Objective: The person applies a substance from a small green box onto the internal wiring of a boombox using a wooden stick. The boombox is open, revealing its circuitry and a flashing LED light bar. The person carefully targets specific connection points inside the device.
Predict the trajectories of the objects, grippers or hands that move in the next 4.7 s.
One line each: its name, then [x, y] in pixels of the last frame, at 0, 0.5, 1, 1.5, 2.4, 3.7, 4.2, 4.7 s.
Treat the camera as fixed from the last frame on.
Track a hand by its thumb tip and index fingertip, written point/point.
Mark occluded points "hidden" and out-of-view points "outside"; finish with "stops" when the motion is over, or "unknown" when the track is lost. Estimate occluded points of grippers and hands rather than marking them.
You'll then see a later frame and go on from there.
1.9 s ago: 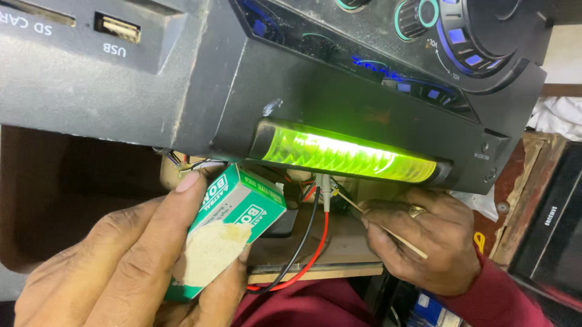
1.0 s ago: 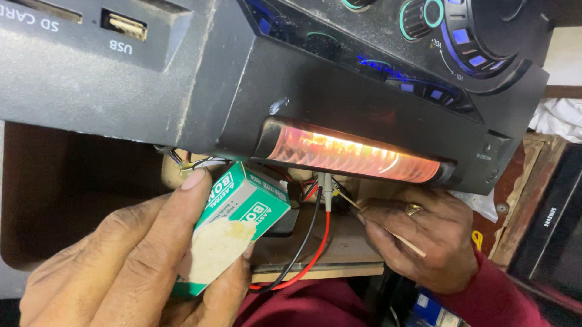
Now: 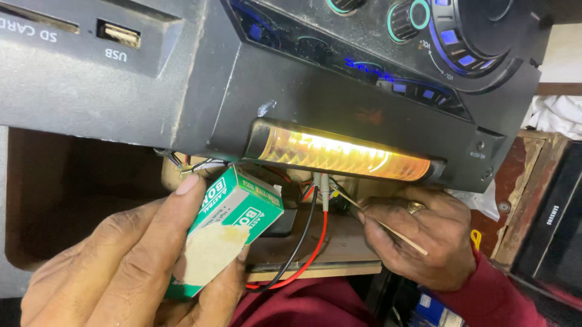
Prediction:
small green adhesive box: [225, 231] [226, 239] [294, 302] outside [481, 289] [479, 294] [473, 292] [471, 296]
thin wooden stick: [382, 223] [461, 255] [466, 255] [517, 306] [516, 291] [516, 287] [563, 318] [515, 280]
left hand: [226, 241]/[193, 177] [234, 245]/[202, 184] [299, 315]/[292, 241] outside/[433, 303] [471, 297]/[505, 263] [474, 302]/[500, 268] [471, 303]/[489, 264] [467, 310]/[492, 271]
right hand: [367, 214]/[370, 208] [434, 240]/[446, 237] [494, 272]/[511, 271] outside [517, 296]/[533, 286] [507, 288]/[536, 297] [553, 313]/outside [515, 279]/[545, 291]

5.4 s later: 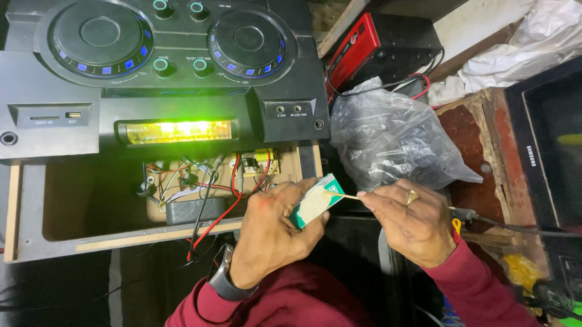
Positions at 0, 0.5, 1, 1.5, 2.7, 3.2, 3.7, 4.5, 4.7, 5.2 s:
small green adhesive box: [316, 202] [318, 198] [319, 200] [318, 201] [318, 195] [315, 196] [317, 195] [270, 213] [131, 240] [96, 236]
thin wooden stick: [358, 198] [359, 203] [362, 201] [360, 203] [344, 234] [338, 237] [330, 241] [369, 220] [380, 230] [359, 220]
left hand: [323, 214]/[318, 182] [321, 208]/[319, 180] [323, 210]/[321, 178] [324, 211]/[318, 181] [315, 212]/[310, 168] [313, 218]/[307, 169] [313, 222]/[308, 170] [277, 228]/[250, 183] [165, 232]/[106, 204] [134, 232]/[83, 213]
right hand: [372, 202]/[364, 192] [368, 206]/[363, 197] [371, 206]/[364, 196] [365, 210]/[363, 199] [343, 227]/[348, 217] [335, 225]/[337, 214] [327, 225]/[328, 217] [373, 229]/[371, 220] [384, 230]/[377, 223] [376, 240]/[361, 216]

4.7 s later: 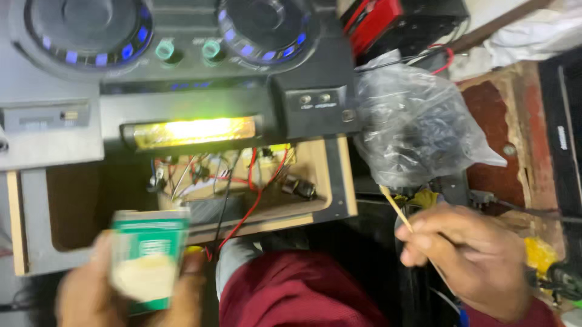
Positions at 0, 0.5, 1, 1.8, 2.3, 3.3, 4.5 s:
small green adhesive box: [148, 260] [109, 251] [133, 256] [129, 213] [136, 211] [130, 207] [132, 208]
thin wooden stick: [415, 236] [392, 226] [349, 202] [299, 196] [295, 200] [302, 203] [295, 201]
left hand: [184, 247]/[118, 223] [149, 243]/[92, 227] [160, 253]/[112, 231] [159, 221]/[76, 199] [163, 221]/[90, 193] [157, 216]/[89, 186] [155, 210]/[88, 187]
right hand: [419, 236]/[411, 228] [413, 249]/[395, 222] [321, 206]/[316, 195] [283, 201]/[275, 191] [285, 202]/[271, 193] [291, 203]/[280, 201] [283, 202]/[271, 196]

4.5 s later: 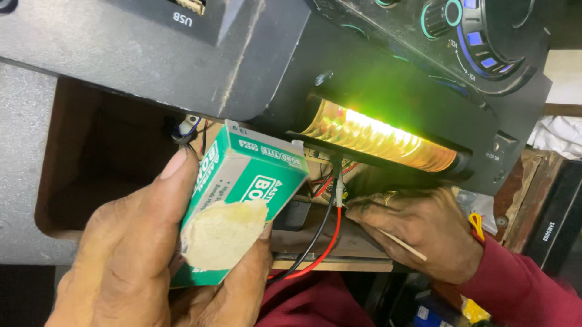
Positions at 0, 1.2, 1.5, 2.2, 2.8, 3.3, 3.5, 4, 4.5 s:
small green adhesive box: [236, 207] [237, 208] [238, 210] [244, 211] [243, 209] [243, 203] [244, 201] [230, 195] [192, 230]
thin wooden stick: [384, 233] [387, 238] [393, 244] [389, 240] [387, 236] [388, 238] [382, 239] [424, 246] [442, 254]
left hand: [255, 210]/[182, 149] [253, 222]/[188, 145] [252, 216]/[186, 152] [260, 224]/[195, 155] [258, 216]/[195, 154] [256, 207]/[196, 144] [259, 215]/[198, 144] [251, 216]/[184, 148] [216, 228]/[146, 172]
right hand: [361, 223]/[352, 212] [368, 229]/[356, 217] [375, 235]/[362, 220] [373, 234]/[357, 219] [370, 228]/[357, 216] [372, 236]/[362, 221] [378, 243]/[372, 227] [409, 244]/[417, 228] [419, 240]/[466, 232]

